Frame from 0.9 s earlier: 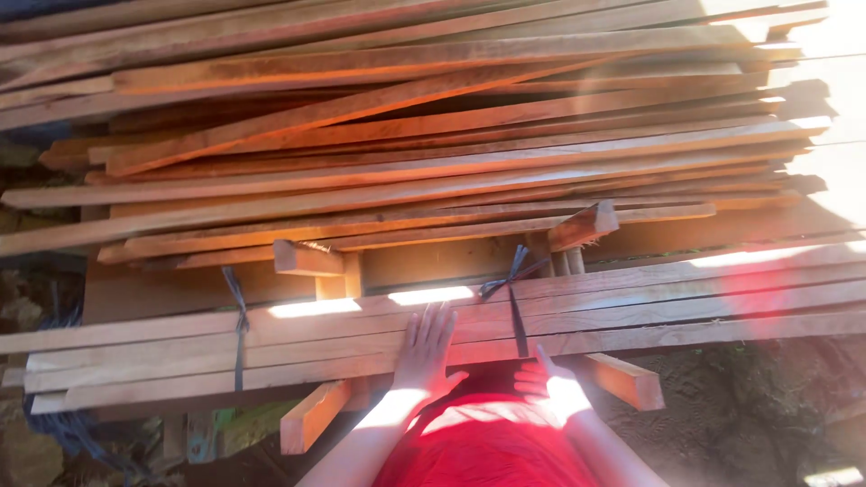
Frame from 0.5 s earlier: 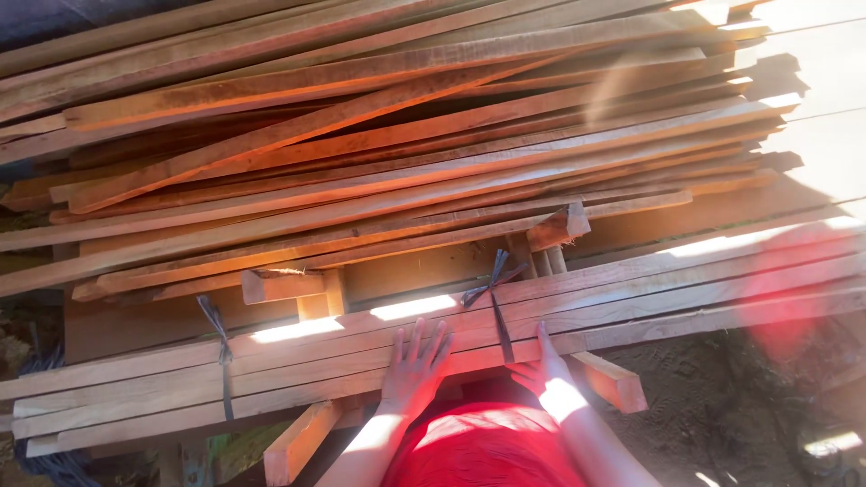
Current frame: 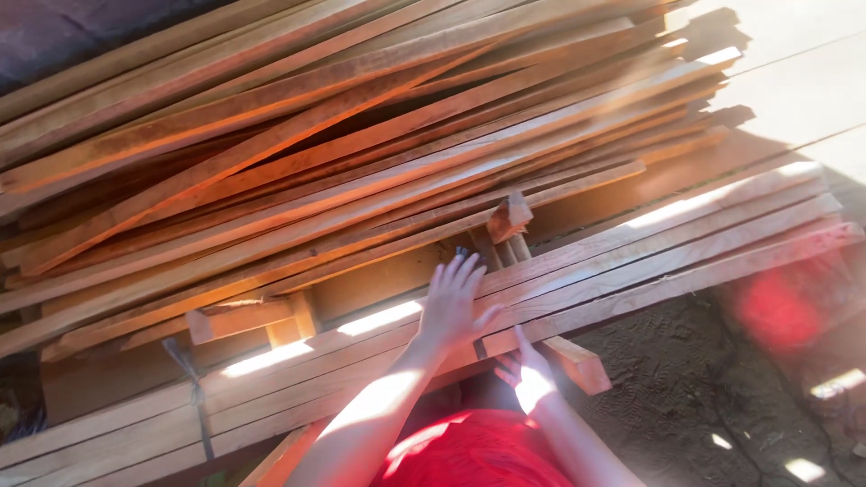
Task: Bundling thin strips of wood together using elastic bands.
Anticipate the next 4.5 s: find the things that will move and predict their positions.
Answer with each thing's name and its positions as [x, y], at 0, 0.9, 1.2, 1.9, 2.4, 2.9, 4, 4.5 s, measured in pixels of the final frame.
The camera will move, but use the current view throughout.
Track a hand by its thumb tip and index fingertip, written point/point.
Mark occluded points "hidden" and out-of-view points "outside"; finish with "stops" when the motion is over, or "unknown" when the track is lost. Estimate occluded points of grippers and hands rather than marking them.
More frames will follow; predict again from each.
bundle of wood strips tied with black bands: [413, 345] [408, 351] [417, 352] [406, 352] [373, 370] [345, 382] [387, 360] [413, 351]
left hand: [499, 305]/[479, 262] [461, 385]/[438, 330] [411, 387]/[412, 354] [425, 384]/[406, 360] [156, 468]/outside [171, 484]/[214, 448] [329, 483]/[333, 477] [362, 398]/[377, 384]
right hand: [524, 327]/[512, 332] [464, 338]/[469, 325] [372, 340]/[393, 320] [342, 342]/[350, 322] [206, 416]/[241, 381] [159, 437]/[208, 381] [415, 322]/[405, 303] [463, 318]/[458, 292]

